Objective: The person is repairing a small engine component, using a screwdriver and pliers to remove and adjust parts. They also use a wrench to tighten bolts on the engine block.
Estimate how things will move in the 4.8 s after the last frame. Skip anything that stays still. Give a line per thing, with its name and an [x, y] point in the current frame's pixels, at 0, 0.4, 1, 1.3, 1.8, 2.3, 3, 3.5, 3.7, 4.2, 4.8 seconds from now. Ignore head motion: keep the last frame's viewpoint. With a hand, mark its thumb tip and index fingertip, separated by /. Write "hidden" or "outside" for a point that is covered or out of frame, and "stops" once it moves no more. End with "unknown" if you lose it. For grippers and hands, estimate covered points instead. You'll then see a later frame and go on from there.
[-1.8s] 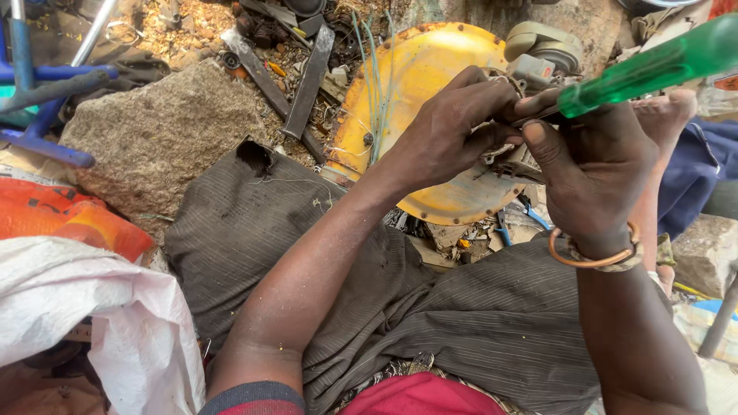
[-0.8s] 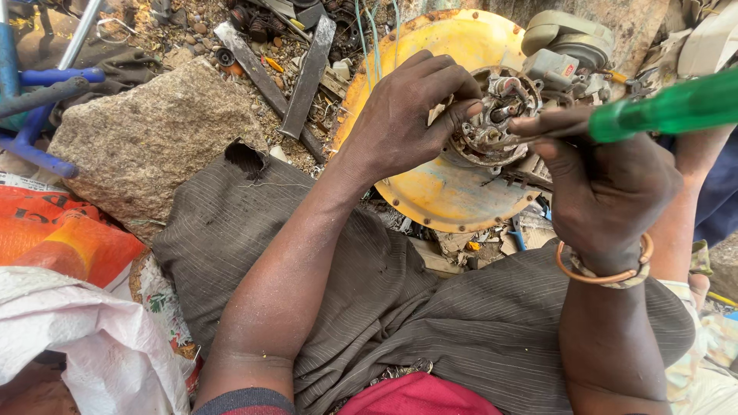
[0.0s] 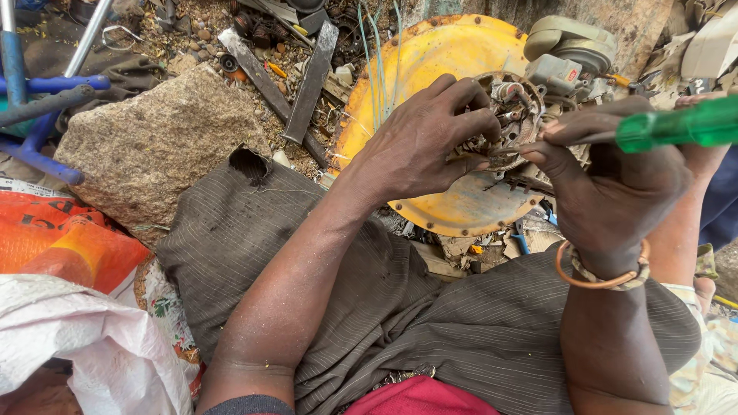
green-handled screwdriver: [640, 131] [633, 134] [682, 140] [581, 112] [629, 98] [612, 117] [565, 231] [546, 236] stops
blue-handled metal snips: [528, 225] [528, 225] [528, 225] [528, 225] [528, 225] [528, 225] [528, 225] [528, 225] [550, 216] [563, 216] outside
small cylindrical metal engine part: hidden hidden hidden hidden [561, 110] [506, 165] [455, 143] [421, 127] [431, 120] [451, 135] [446, 140]
left hand: [486, 171]/[491, 135] [487, 169]/[491, 137] [489, 163]/[485, 149] [483, 126]/[477, 116] [467, 96]/[449, 86] [496, 163]/[478, 117] [456, 156]/[421, 135] [434, 130]/[417, 114] [440, 133]/[434, 104] [452, 155]/[451, 123] [470, 165]/[445, 137]
right hand: [537, 139]/[559, 120] [537, 139]/[557, 124] [640, 134]/[660, 129] [527, 151]/[538, 134] [570, 130]/[563, 125] [567, 141]/[580, 129] [579, 247]/[574, 216] [549, 235]/[548, 218] [538, 235]/[546, 215] [558, 224]/[550, 201] [663, 345]/[696, 251]

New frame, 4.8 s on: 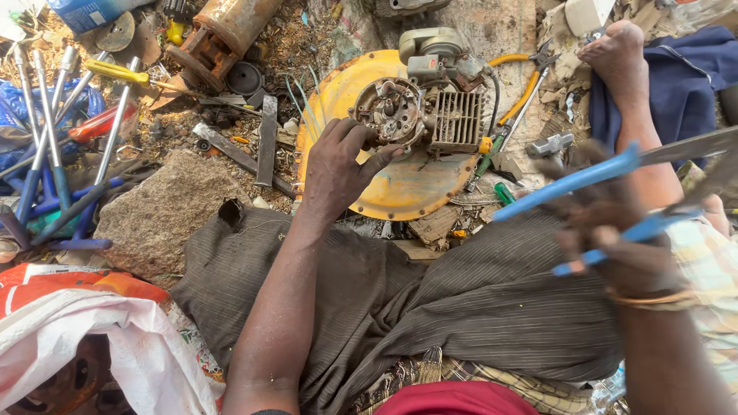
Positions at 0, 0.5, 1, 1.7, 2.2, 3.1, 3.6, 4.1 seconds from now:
green-handled screwdriver: [506, 196] [506, 196] [506, 196] [506, 196] [506, 196] [506, 196] [539, 183] [525, 103]
blue-handled metal snips: [640, 190] [426, 199] [419, 192] [446, 198] [597, 166] [528, 186] stops
left hand: [397, 155]/[371, 141] [393, 154]/[370, 124] [391, 153]/[370, 125] [339, 263]/[311, 240] outside [381, 135]/[379, 123] [390, 95]/[376, 90] [384, 88]/[386, 87]
right hand: [589, 234]/[585, 151] [421, 246]/[420, 210] [418, 229]/[416, 191] [440, 233]/[431, 190] [552, 200]/[556, 137] [532, 222]/[535, 194] [541, 208]/[535, 188] [567, 222]/[564, 192]

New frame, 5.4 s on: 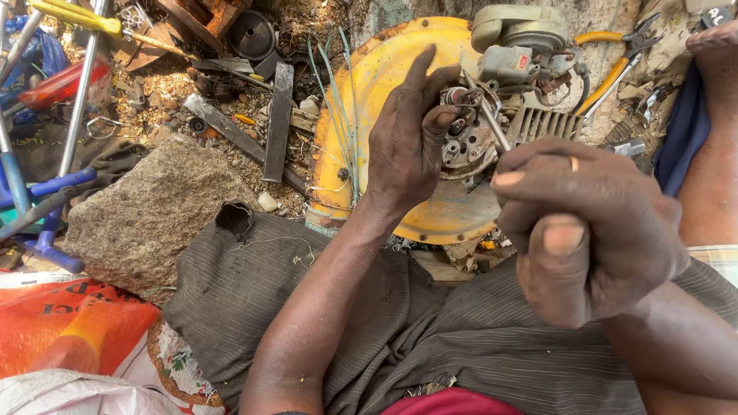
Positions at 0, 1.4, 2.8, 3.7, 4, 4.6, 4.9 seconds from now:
green-handled screwdriver: hidden [566, 198] [529, 207] stops
blue-handled metal snips: [570, 191] [570, 191] [736, 183] [586, 145] [600, 136] [584, 149] [591, 137]
left hand: [452, 111]/[425, 57] [453, 115]/[448, 100] [465, 97]/[459, 83] [483, 95]/[482, 79] [488, 92]/[489, 80] [491, 83]/[494, 76] [489, 81]/[491, 72]
right hand: [554, 215]/[515, 180] [505, 263]/[530, 252] outside/[710, 79] [628, 198]/[624, 117] [643, 184]/[633, 111] [619, 211]/[619, 131] [631, 194]/[616, 122]

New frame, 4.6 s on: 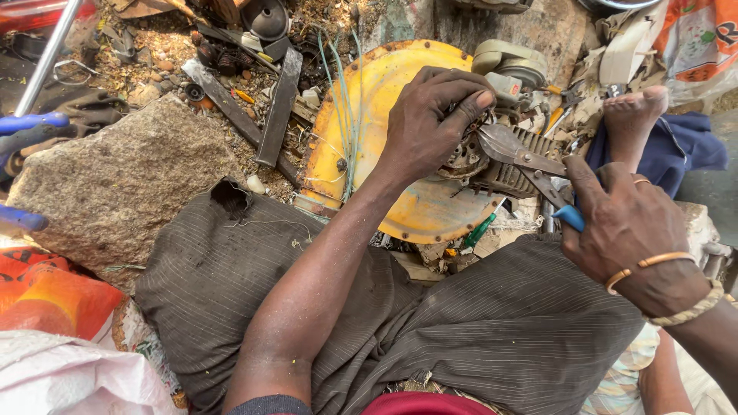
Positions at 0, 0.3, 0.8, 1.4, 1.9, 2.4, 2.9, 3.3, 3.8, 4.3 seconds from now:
blue-handled metal snips: [542, 171] [545, 163] [556, 204] [561, 167] [555, 145] [532, 115] [555, 118] [540, 155] [526, 135] [526, 118]
short thin wire piece: hidden hidden hidden [460, 104] [461, 94] [452, 84] [443, 75] [434, 46] [399, 41] hidden
left hand: [490, 101]/[488, 97] [487, 100]/[485, 94] [473, 135]/[495, 114] [462, 86]/[462, 77] [458, 72]/[465, 49] [473, 82]/[484, 55] [438, 55]/[446, 36] [414, 44]/[410, 32] [426, 36]/[428, 19] [470, 103]/[465, 91]
right hand: [569, 221]/[574, 157] [576, 209]/[569, 151] [567, 241]/[582, 187] [589, 214]/[601, 140] [577, 177]/[604, 107] [575, 152]/[565, 84] [575, 175]/[585, 117] [547, 201]/[564, 154] [538, 184]/[555, 124] [534, 164]/[541, 99]

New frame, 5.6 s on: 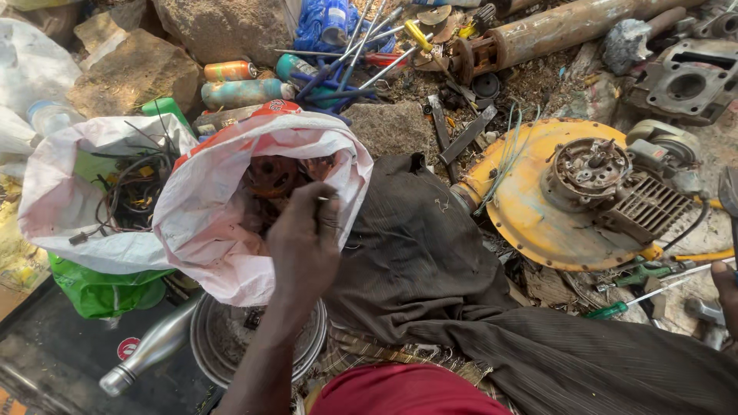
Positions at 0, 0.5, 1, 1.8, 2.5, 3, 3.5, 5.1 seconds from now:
green-handled screwdriver: [628, 303] [628, 303] [628, 303] [628, 303] [640, 296] [659, 277] [686, 253] outside
blue-handled metal snips: [731, 213] outside outside [659, 308] [632, 289] stops
left hand: [335, 199]/[328, 192] [98, 176]/[95, 180] [342, 160]/[330, 146] [574, 209]/[601, 154] [558, 204]/[590, 152] [569, 213]/[598, 160] [605, 192]/[611, 178] [592, 177]/[606, 164]
right hand: [709, 253]/[713, 279] outside/[737, 281] [709, 328]/outside [636, 361]/[647, 324] [641, 286]/[668, 294] [706, 285]/[720, 288] [680, 244]/[692, 240] outside

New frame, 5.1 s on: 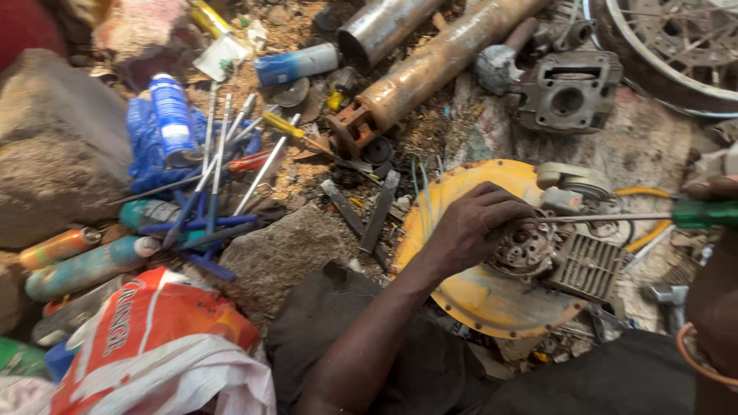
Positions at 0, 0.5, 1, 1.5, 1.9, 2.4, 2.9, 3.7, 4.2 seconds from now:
green-handled screwdriver: [675, 216] [588, 196] [585, 194] [561, 204] [575, 205] [581, 212] [578, 196] [639, 194] [599, 195]
left hand: [520, 233]/[528, 217] [545, 223]/[558, 204] [551, 225]/[560, 207] [550, 226]/[556, 210] [549, 235]/[559, 220] [545, 232]/[558, 212] [549, 233]/[564, 210] [554, 229]/[565, 207] [558, 237]/[549, 214]
right hand: [731, 242]/[723, 222] [719, 167]/[670, 160] [722, 156]/[651, 186] [687, 173]/[624, 205] [705, 221]/[625, 232] [718, 259]/[636, 260] [712, 153]/[641, 189] [703, 171]/[613, 164] [567, 216]/[571, 196]

